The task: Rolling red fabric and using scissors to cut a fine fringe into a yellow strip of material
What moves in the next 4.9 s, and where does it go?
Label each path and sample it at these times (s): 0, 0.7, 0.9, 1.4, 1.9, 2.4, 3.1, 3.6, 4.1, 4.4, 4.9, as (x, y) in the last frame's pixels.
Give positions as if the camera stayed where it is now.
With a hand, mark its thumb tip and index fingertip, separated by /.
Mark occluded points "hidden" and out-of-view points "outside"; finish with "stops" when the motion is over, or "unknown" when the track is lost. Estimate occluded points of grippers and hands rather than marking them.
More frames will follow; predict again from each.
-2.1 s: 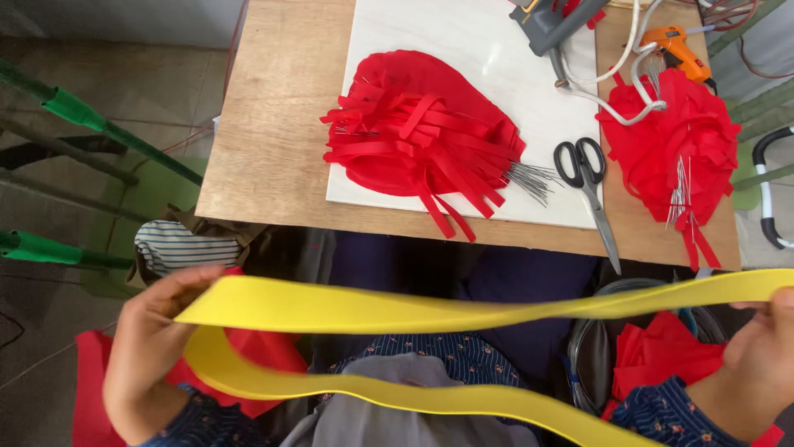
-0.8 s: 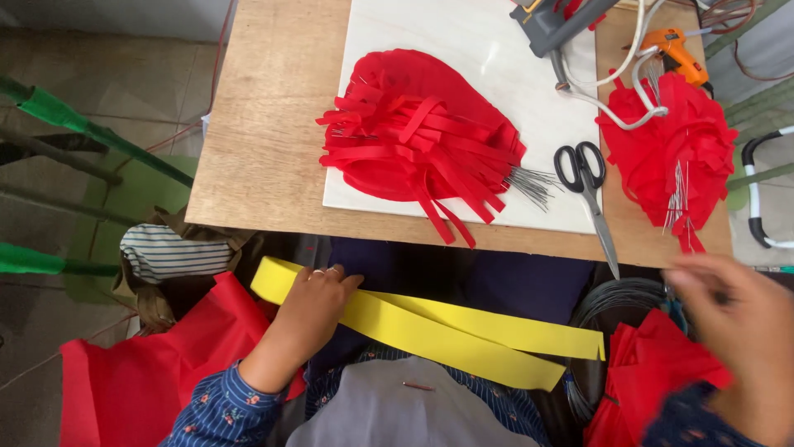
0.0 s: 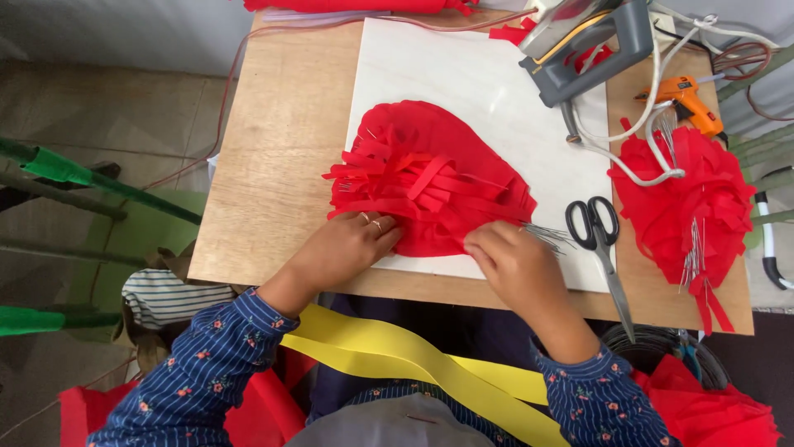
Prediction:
red fabric stack with strips and wires: (428, 183) (428, 178) (428, 172) (434, 169) stops
left hand: (392, 249)/(395, 233) (399, 228)/(398, 230) (412, 219)/(411, 214) (423, 220)/(447, 161) (425, 203)/(415, 189) (421, 187)/(418, 171) (409, 170)/(404, 166) (404, 164)/(389, 159) (401, 208)/(409, 172) (400, 203)/(402, 173) (409, 172)/(401, 160)
right hand: (468, 248)/(466, 243) (421, 255)/(418, 229) (437, 231)/(432, 220) (443, 223)/(442, 214) (444, 213)/(442, 199) (428, 206)/(439, 165) (455, 194)/(450, 175) (434, 217)/(437, 184) (435, 213)/(440, 183) (445, 216)/(461, 189) (472, 200)/(478, 195)

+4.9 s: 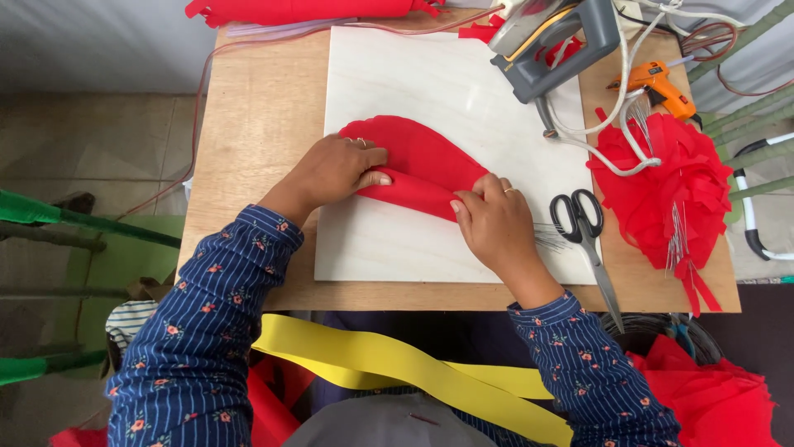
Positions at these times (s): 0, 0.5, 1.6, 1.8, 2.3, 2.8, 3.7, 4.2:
red fabric stack with strips and wires: (416, 174) (417, 174) (411, 164) (413, 166) (414, 189) (413, 179) (418, 172) (381, 153)
left hand: (390, 181)/(381, 169) (390, 158)/(388, 155) (330, 109)/(326, 109) (392, 188)/(395, 160) (394, 213)/(394, 187) (394, 182)/(394, 171) (410, 185)/(413, 165) (365, 153)/(370, 148)
right hand: (455, 204)/(461, 197) (462, 196)/(471, 203) (431, 201)/(436, 168) (432, 200)/(434, 167) (426, 220)/(430, 181) (423, 206)/(427, 175) (440, 197)/(431, 175) (406, 173)/(387, 155)

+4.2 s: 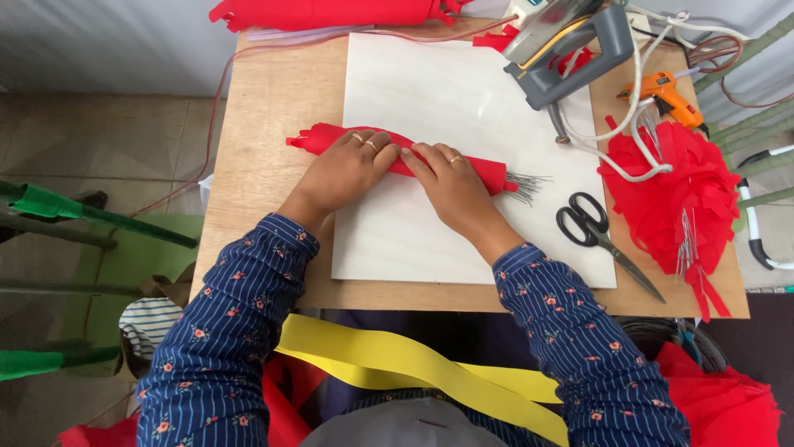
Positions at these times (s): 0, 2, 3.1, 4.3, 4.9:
long yellow strip: (372, 351) (372, 351) (372, 351) (380, 371) (319, 382)
red fabric stack with strips and wires: (399, 155) outside (288, 1) (383, 184) (383, 184)
left hand: (383, 155)/(389, 150) (256, 217)/(242, 179) (249, 243)/(241, 206) (331, 363)/(324, 330) (294, 396)/(247, 349)
right hand: (423, 175)/(405, 157) outside (330, 60)/(294, 5) (553, 296)/(577, 253) (490, 443)/(509, 426)

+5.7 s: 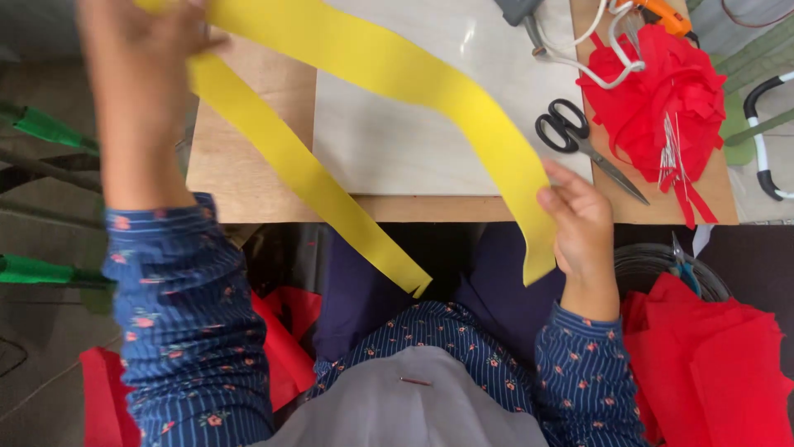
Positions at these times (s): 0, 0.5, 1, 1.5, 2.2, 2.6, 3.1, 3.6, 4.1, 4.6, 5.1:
long yellow strip: (254, 22) (288, 8) (271, 52) (267, 92) (345, 107) (306, 124) (319, 138) (324, 176) (320, 195) (320, 138) (312, 133)
black-handled scissors: (587, 148) (587, 148) (587, 148) (587, 148) (584, 152) (513, 151) (495, 194) (565, 156) (589, 226) (570, 110) (509, 150)
thin red fabric scrap: hidden hidden hidden hidden hidden (587, 133) (545, 84) stops
left hand: (196, 2)/outside (393, 274)/(379, 275) (374, 265)/(372, 262) (398, 169)/(418, 125) (376, 164)/(403, 155) (315, 148)/(345, 126) (370, 158)/(345, 129) (398, 187)/(360, 146) (399, 173)/(389, 146) (426, 132)/(404, 89) (442, 123)/(434, 108)
right hand: (538, 193)/(542, 164) (486, 198)/(483, 168) (447, 232)/(433, 209) (422, 236)/(402, 192) (524, 149)/(549, 124) (492, 201)/(487, 188) (505, 218)/(531, 191) (564, 175)/(573, 144) (546, 264)/(569, 217) (503, 137)/(535, 119) (493, 181)/(475, 159)

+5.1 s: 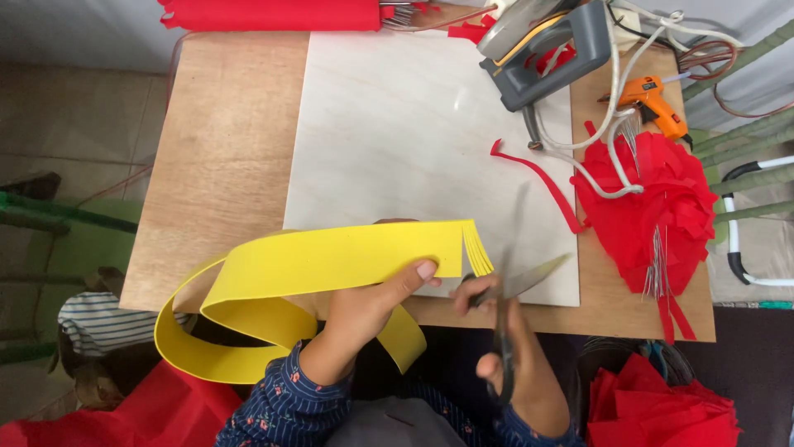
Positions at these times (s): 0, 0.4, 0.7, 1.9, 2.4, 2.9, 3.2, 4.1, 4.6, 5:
long yellow strip: (279, 264) (282, 281) stops
black-handled scissors: (502, 296) (469, 320) (468, 316) (469, 312) stops
left hand: (432, 264)/(423, 236) (443, 272)/(433, 244) (446, 271)/(434, 245) (449, 272)/(436, 246) (449, 272)/(436, 246) (450, 273)/(439, 248) (454, 280)/(445, 254) stops
right hand: (485, 366)/(464, 296) (451, 386)/(445, 327) (449, 380)/(448, 323) (435, 355)/(455, 324) (432, 350)/(458, 327) (435, 349)/(458, 327) (456, 370)/(458, 326) (448, 352)/(462, 322) (446, 349)/(464, 324) (443, 347)/(464, 324)

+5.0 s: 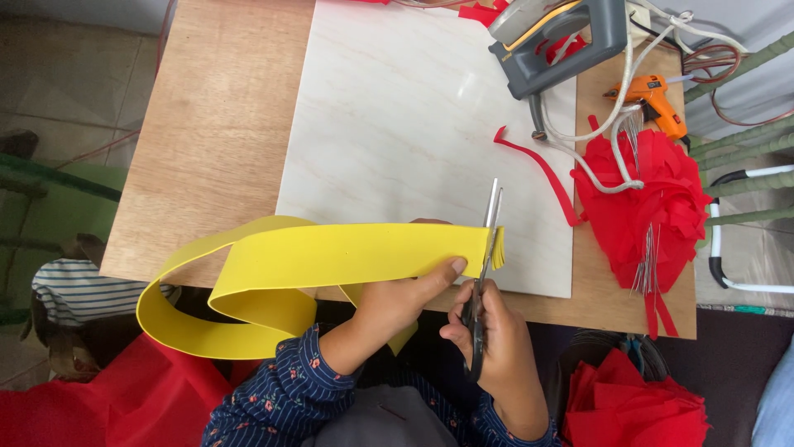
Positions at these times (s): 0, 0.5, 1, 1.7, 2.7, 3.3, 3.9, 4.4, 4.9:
black-handled scissors: (479, 287) (460, 311) (472, 317) (472, 310) (469, 306) stops
left hand: (458, 260)/(449, 234) (427, 229)/(417, 219) (439, 242)/(439, 237) (444, 245)/(445, 245) (445, 245)/(446, 241) (444, 241)/(439, 235) stops
right hand: (440, 327)/(461, 306) (448, 380)/(441, 330) (462, 385)/(453, 342) (455, 368)/(454, 335) (448, 358)/(451, 333) (447, 355)/(452, 333) (442, 352)/(450, 330) (440, 349)/(450, 329) (433, 345)/(450, 326)

